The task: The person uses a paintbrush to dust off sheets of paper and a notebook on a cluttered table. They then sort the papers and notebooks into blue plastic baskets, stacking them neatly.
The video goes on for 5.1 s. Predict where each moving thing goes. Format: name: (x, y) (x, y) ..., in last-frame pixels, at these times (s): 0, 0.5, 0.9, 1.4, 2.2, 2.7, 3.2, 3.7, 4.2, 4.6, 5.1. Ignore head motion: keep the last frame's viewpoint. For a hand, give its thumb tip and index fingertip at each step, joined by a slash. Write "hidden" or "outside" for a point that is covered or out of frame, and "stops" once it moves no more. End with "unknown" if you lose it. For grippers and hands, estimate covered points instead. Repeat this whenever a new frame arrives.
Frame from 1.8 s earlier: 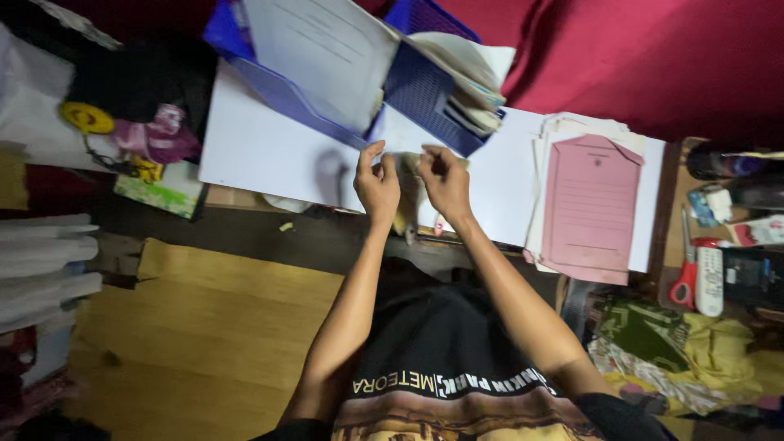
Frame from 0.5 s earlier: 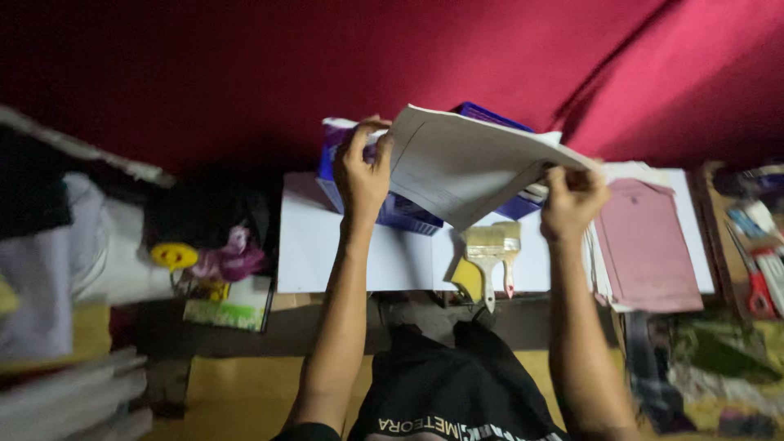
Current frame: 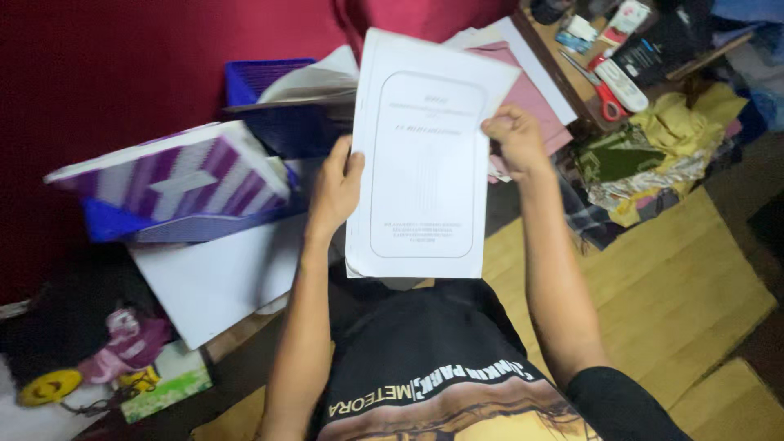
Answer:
white document with bordered title page: (423, 159) (427, 160) (422, 162) (467, 133) hidden hidden hidden hidden (449, 170) hidden hidden
printed TANPA DP flyer: (300, 96) (300, 96) (300, 96) (300, 96) (300, 96) (273, 80) (447, 59) (359, 138) (371, 151) (436, 121) (427, 141)
pink folder of papers: (529, 104) (502, 105) (499, 99) (564, 92) (466, 140) (466, 140) (466, 140) (451, 110) (457, 110) (528, 108) (482, 101)
left hand: (357, 155)/(361, 139) (383, 161)/(383, 148) (377, 168)/(377, 158) (428, 141)/(427, 133) (358, 157)/(353, 153) (273, 135)/(258, 127) (361, 103)/(339, 71) (342, 146)/(336, 140) (371, 148)/(373, 143) (405, 137)/(408, 133) (412, 143)/(398, 142)
right hand: (482, 125)/(487, 116) (499, 202)/(504, 172) (514, 153)/(517, 153) (596, 136)/(605, 132) (434, 187)/(436, 172) (316, 82)/(317, 73) (513, 14)/(520, 6) (446, 205)/(440, 182) (502, 147)/(504, 146) (582, 132)/(588, 140) (482, 180)/(490, 177)

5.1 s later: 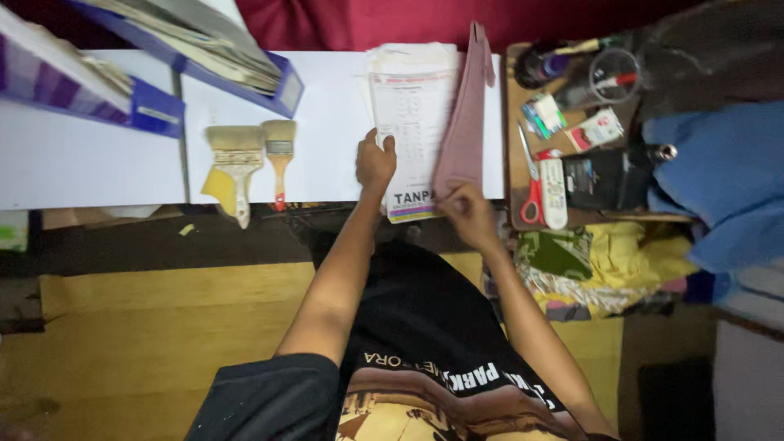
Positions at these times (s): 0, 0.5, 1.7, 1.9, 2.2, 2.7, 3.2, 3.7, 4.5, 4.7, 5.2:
small white paper sheet: hidden hidden hidden hidden hidden hidden hidden hidden (369, 36) (428, 32) (486, 116)
stack of books with cartoon covers: (214, 49) (214, 49) (253, 25) (263, 25) (273, 24) (274, 34) (282, 23) (306, 24) (343, 66) (357, 36) (247, 37)
left hand: (388, 139)/(374, 133) (260, 113)/(252, 105) (292, 90)/(271, 39) (301, 94)/(283, 46) (300, 100)/(286, 52) (300, 96)/(287, 57) (300, 68)/(286, 64) (297, 67)/outside (336, 70)/outside (365, 70)/outside (460, 111)/(453, 90)
right hand: (440, 203)/(449, 202) (313, 75)/(329, 48) (313, 49)/(318, 27) (313, 42)/(319, 28) (323, 23)/(325, 12) (311, 56)/(319, 34) (324, 29)/(340, 38) (325, 52)/(331, 34) (417, 40)/(415, 37) (490, 46)/(487, 46) (533, 98)/(532, 94)

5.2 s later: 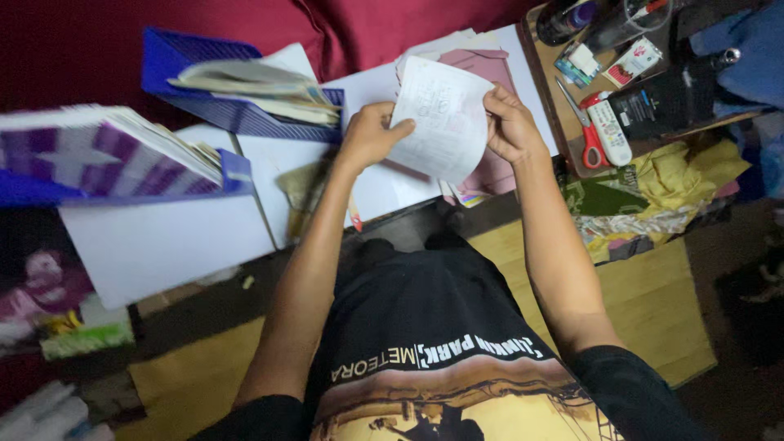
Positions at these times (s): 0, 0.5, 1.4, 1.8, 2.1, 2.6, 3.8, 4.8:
small white paper sheet: (441, 120) (358, 170) hidden hidden hidden hidden hidden hidden
pink folder of papers: (492, 123) (443, 132) (410, 133) (432, 142) stops
blue plastic file basket: (239, 104) (239, 104) (239, 104) (239, 104) (239, 104) (239, 104) (173, 83) (221, 121)
stack of books with cartoon covers: (270, 91) (270, 91) (270, 91) (270, 91) (270, 91) (270, 91) (190, 50) (225, 113)
left hand: (413, 123)/(402, 105) (345, 184)/(340, 177) (366, 166)/(348, 159) (257, 175)/(235, 157) (262, 172)/(234, 125) (269, 168)/(239, 129) (215, 105)/(205, 100) (210, 128)/(195, 114)
right hand: (482, 90)/(480, 86) (428, 203)/(434, 199) (418, 204)/(420, 200) (315, 179)/(314, 164) (267, 130)/(268, 127) (269, 130)/(271, 123) (267, 69)/(287, 64) (288, 143)/(290, 101)

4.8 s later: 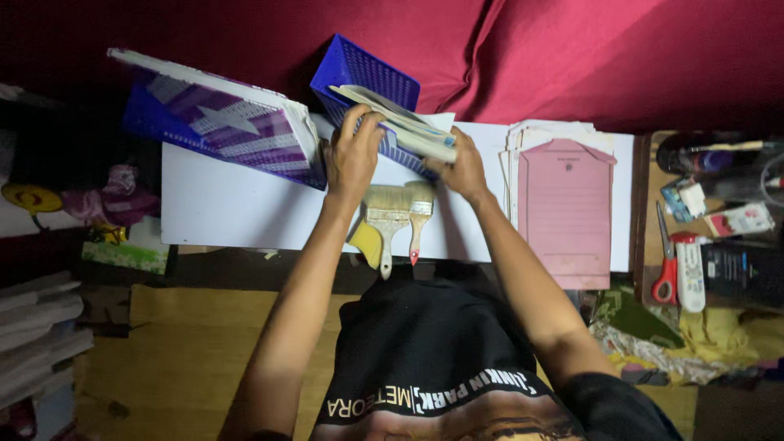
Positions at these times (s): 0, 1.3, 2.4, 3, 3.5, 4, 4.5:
purple striped notebook stack: (223, 118) (223, 118) (206, 84) (179, 68) (241, 32) (543, 160) (574, 231)
blue plastic file basket: (214, 151) (239, 140) (281, 134) stops
blue plastic file basket: (374, 123) (411, 127) stops
stack of books with cartoon covers: (404, 125) (484, 129) stops
left hand: (386, 133)/(381, 117) (144, 113)/(85, 107) (137, 57)/(105, 33) (77, 33)/(57, 4) (209, 75)/(166, 10) (452, 188)/(454, 163) (514, 265)/(515, 236)
right hand: (423, 164)/(442, 129) (306, 174)/(340, 153) (278, 125)/(286, 108) (264, 112)/(275, 95) (333, 91)/(352, 62) (633, 172)/(653, 141) (616, 269)/(606, 261)

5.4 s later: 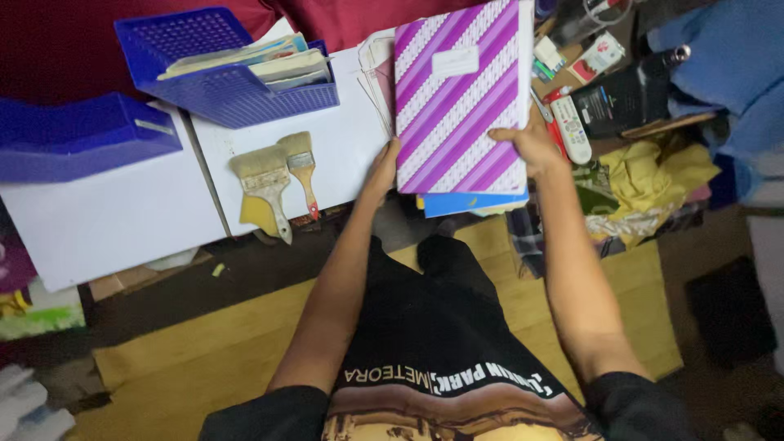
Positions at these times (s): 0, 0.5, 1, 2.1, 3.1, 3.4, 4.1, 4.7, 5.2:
pink folder of papers: (382, 86) (389, 131) (395, 132) (365, 193) (328, 213) (271, 207) outside outside outside
purple striped notebook stack: (462, 100) (464, 97) (474, 99) (406, 106) (402, 113) stops
left hand: (396, 141)/(397, 140) (407, 169)/(367, 176) (404, 172)/(375, 170) (354, 229)/(343, 217) (297, 264)/(285, 239) (236, 273)/(225, 244) outside outside outside
right hand: (490, 135)/(498, 104) (496, 118)/(501, 77) (504, 123)/(510, 82) (432, 194)/(446, 196) (375, 225)/(356, 227) (326, 216)/(323, 197) (54, 72)/(72, 57) outside (37, 125)/(38, 108)

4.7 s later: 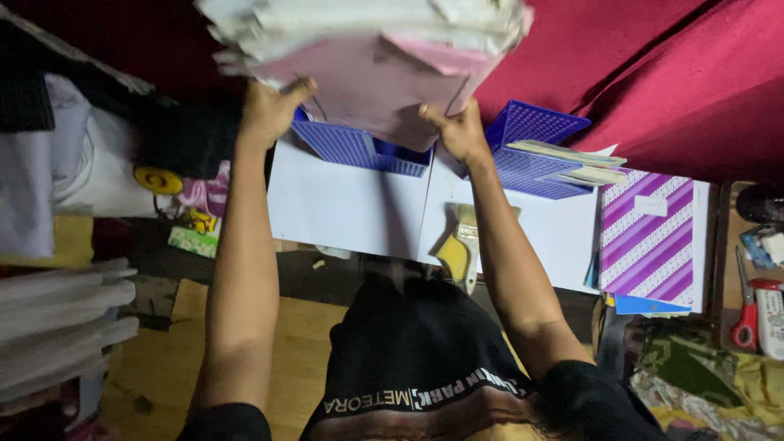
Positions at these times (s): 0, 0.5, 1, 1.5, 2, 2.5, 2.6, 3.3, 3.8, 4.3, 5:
pink folder of papers: (374, 76) (386, 91) (456, 116) stops
blue plastic file basket: (537, 157) (537, 157) (537, 157) (537, 157) (537, 157) (575, 167) (585, 163) (520, 152) stops
stack of books with cartoon covers: (578, 163) (578, 163) (578, 163) (614, 179) (591, 170) (746, 157) outside (746, 262) (691, 251) stops
pair of paintbrushes: (468, 230) (468, 230) (468, 230) (468, 230) (468, 230) (468, 230) (468, 230) (468, 230) (468, 230) (468, 230) (500, 225)
yellow sponge: (453, 256) (453, 256) (453, 256) (453, 256) (453, 256) (453, 256) (453, 256) (453, 256) (453, 256) (453, 256) (455, 234)
left hand: (317, 85)/(302, 68) (338, 99)/(327, 82) (445, 142)/(413, 97) (624, 203)/(628, 171) (597, 177)/(591, 144) (628, 187)/(611, 145) (641, 187)/(621, 140) (662, 266)/(640, 243) (583, 243)/(574, 222) (506, 246)/(495, 234) (449, 251)/(436, 237)
right hand: (423, 107)/(427, 97) (422, 136)/(428, 125) (501, 166)/(543, 132) (615, 210)/(666, 150) (611, 187)/(612, 170) outside outside (766, 244)/(771, 203) (638, 272)/(698, 257) (597, 273)/(601, 272) (484, 263)/(500, 255)

